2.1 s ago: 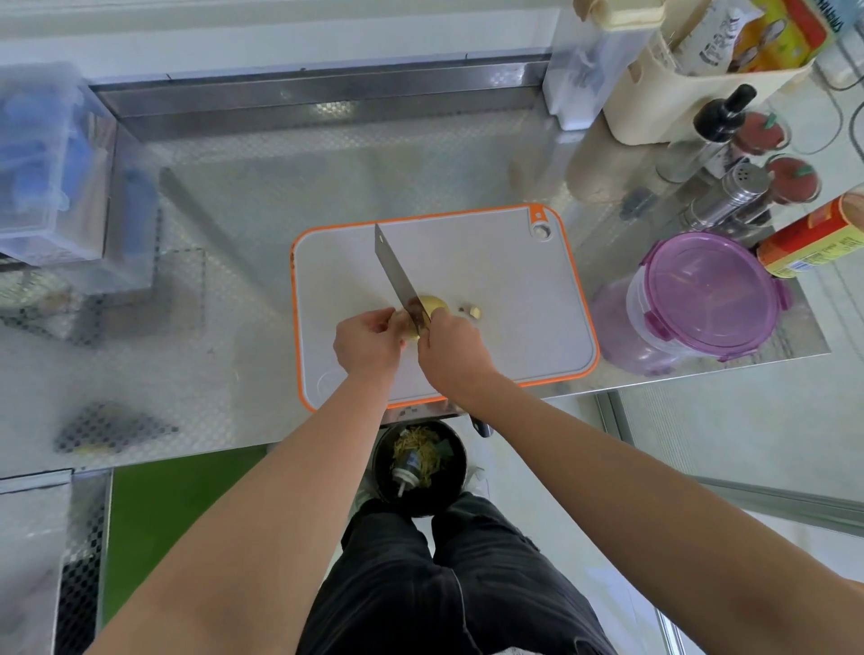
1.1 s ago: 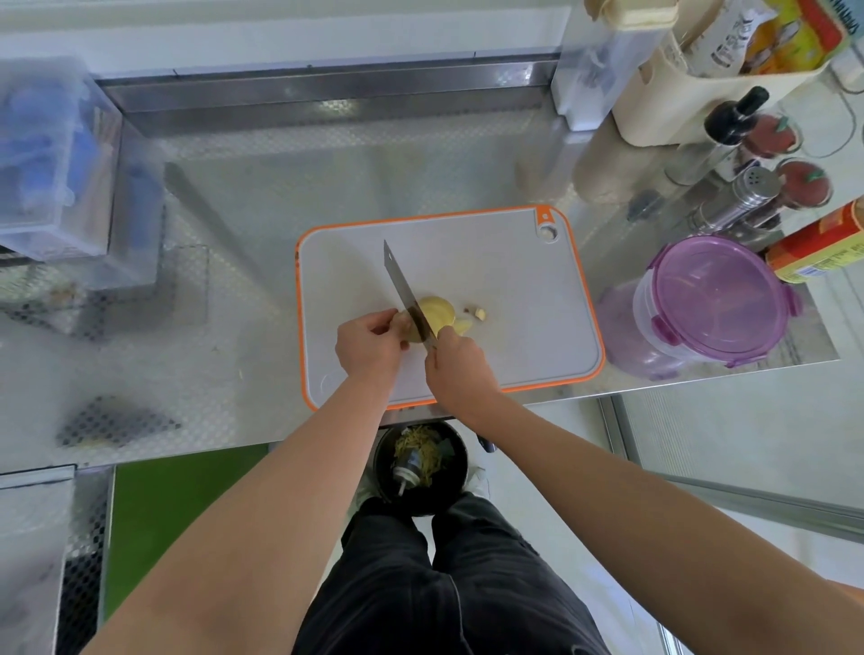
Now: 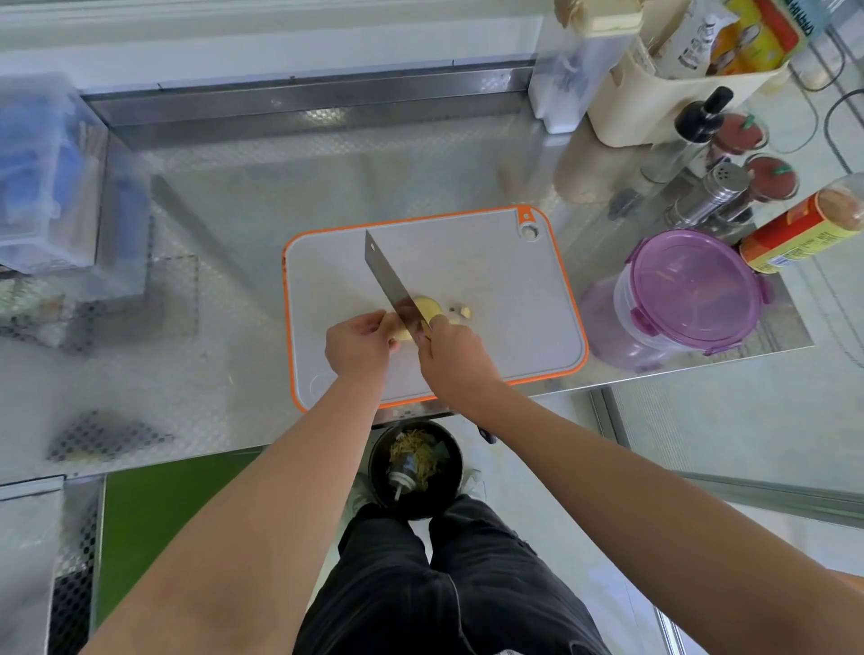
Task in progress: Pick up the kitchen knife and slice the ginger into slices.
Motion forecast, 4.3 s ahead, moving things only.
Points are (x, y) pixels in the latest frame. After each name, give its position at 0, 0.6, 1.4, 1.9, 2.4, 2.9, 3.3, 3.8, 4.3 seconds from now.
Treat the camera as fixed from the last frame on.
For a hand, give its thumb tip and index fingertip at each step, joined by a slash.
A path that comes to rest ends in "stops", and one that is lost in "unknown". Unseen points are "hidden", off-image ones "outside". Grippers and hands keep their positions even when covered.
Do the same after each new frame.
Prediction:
steel cleaver with black handle: (401, 300) (411, 304) (396, 302) (403, 316) (401, 298) (411, 304) (403, 324) (403, 324) (399, 316)
piece of ginger: (400, 327) (403, 323) (397, 328) (396, 327) (394, 328) (386, 333) (383, 339) (378, 329) (372, 337)
left hand: (396, 316)/(386, 316) (395, 310)/(387, 308) (391, 316)/(383, 315) (396, 312)/(390, 308) (389, 318)/(385, 317) (382, 339)/(388, 315) (367, 330)/(365, 308) (391, 326)/(376, 312) (388, 324)/(374, 322)
right hand: (428, 337)/(434, 339) (436, 344)/(442, 354) (421, 339)/(428, 343) (432, 354)/(437, 353) (425, 332)/(435, 342) (434, 338)/(443, 347) (432, 356)/(435, 364) (434, 357)/(438, 365) (430, 349)/(435, 359)

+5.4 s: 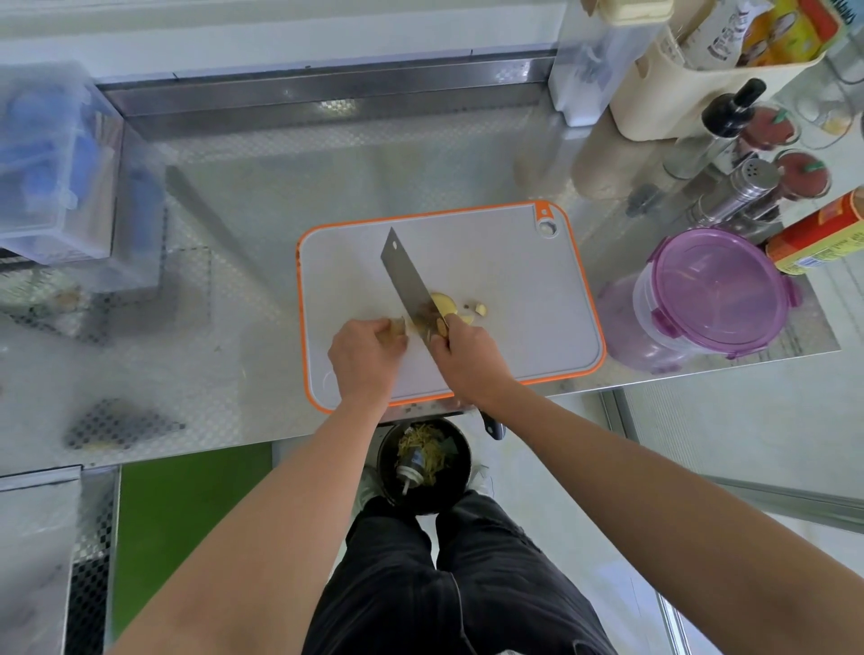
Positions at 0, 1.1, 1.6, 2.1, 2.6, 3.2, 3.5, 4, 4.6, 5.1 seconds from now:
steel cleaver with black handle: (416, 297) (403, 301) (403, 299) (406, 305) (399, 298) (398, 296) (403, 301) (402, 305) (400, 295) (402, 304)
left hand: (404, 326)/(393, 323) (408, 329)/(401, 330) (394, 321)/(391, 334) (395, 319)/(394, 336) (395, 325)/(393, 337) (394, 326)/(395, 331) (395, 324)/(395, 334) (393, 332)/(396, 336) (393, 332)/(397, 340) (395, 328)/(395, 331)
right hand: (437, 332)/(445, 342) (423, 338)/(433, 344) (425, 337)/(432, 345) (427, 341)/(439, 351) (420, 336)/(426, 343) (423, 336)/(431, 345) (425, 339)/(433, 347) (422, 344)/(430, 348) (419, 334)/(426, 341) (423, 340)/(432, 352)

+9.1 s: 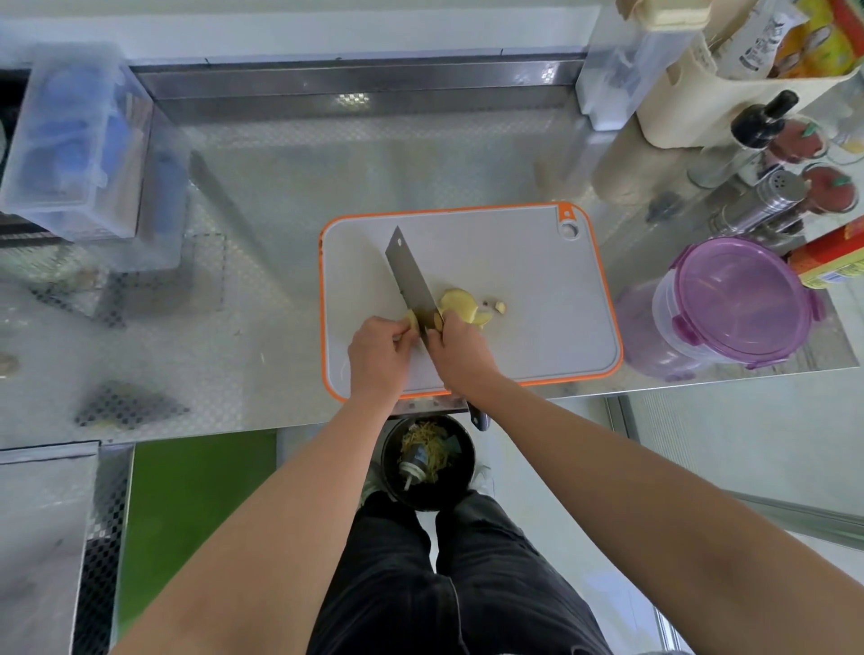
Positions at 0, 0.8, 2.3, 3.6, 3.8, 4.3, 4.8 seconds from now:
steel cleaver with black handle: (416, 292) (418, 296) (419, 318) (414, 300) (413, 302) (409, 301) (414, 313)
right hand: (435, 329)/(442, 334) (436, 335)/(447, 342) (443, 356)/(450, 361) (440, 338)/(454, 347) (438, 343)/(451, 349) (437, 344)/(442, 346) (444, 355)/(447, 357)

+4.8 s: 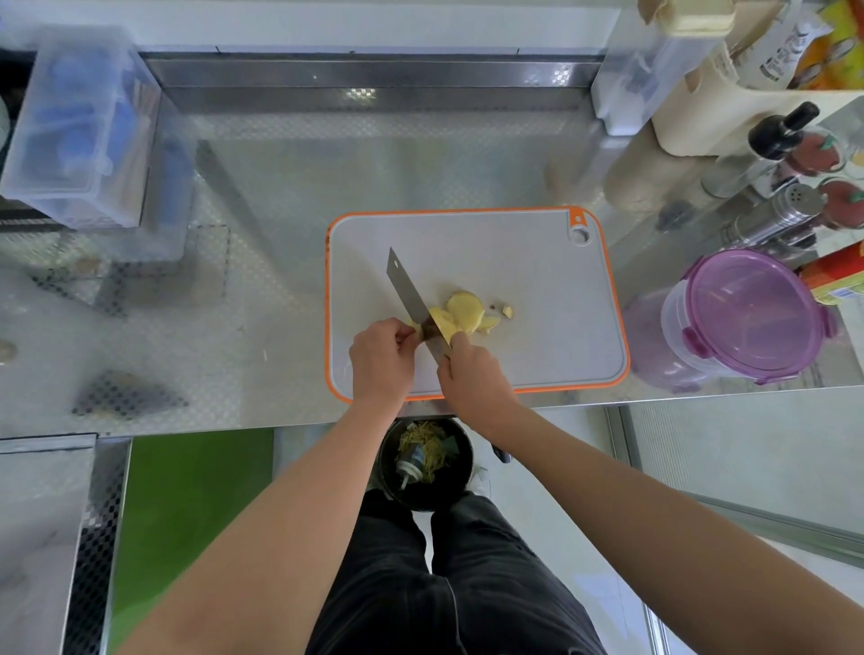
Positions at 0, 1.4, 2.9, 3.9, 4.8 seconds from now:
steel cleaver with black handle: (421, 315) (413, 300) (407, 298) (419, 302) (407, 300)
right hand: (450, 359)/(453, 361) (440, 344)/(449, 345) (433, 341)/(442, 344) (448, 345)/(460, 351) (433, 340)/(442, 344)

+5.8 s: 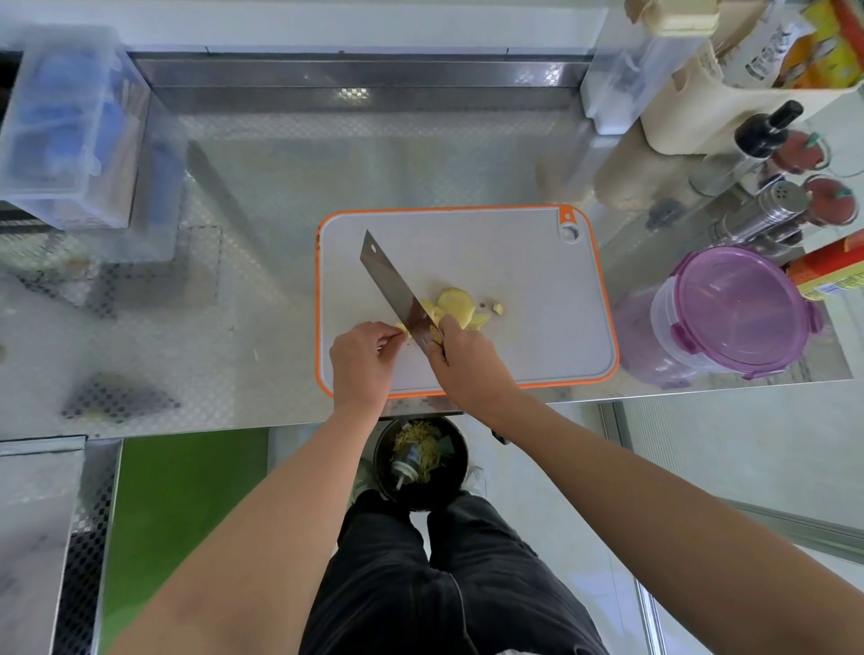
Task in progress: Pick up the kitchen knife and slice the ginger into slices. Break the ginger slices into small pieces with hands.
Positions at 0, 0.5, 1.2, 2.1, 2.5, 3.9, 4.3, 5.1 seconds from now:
steel cleaver with black handle: (404, 300) (395, 292) (406, 296) (412, 292) (404, 290) (396, 291) (417, 283) (519, 259)
piece of ginger: (402, 328) (403, 331) (401, 327) (405, 325) (407, 328) (402, 329) (403, 321) (452, 315)
left hand: (403, 332)/(402, 331) (402, 338)/(403, 339) (400, 330)/(397, 331) (402, 326)/(402, 328) (401, 330)/(401, 330) (400, 334)/(397, 333) (400, 337)/(397, 329) (448, 346)/(440, 298)
right hand: (434, 340)/(447, 345) (421, 338)/(430, 343) (429, 338)/(443, 344) (432, 335)/(447, 343) (424, 334)/(436, 342) (414, 330)/(421, 340) (436, 320)/(444, 330) (507, 298)/(508, 274)

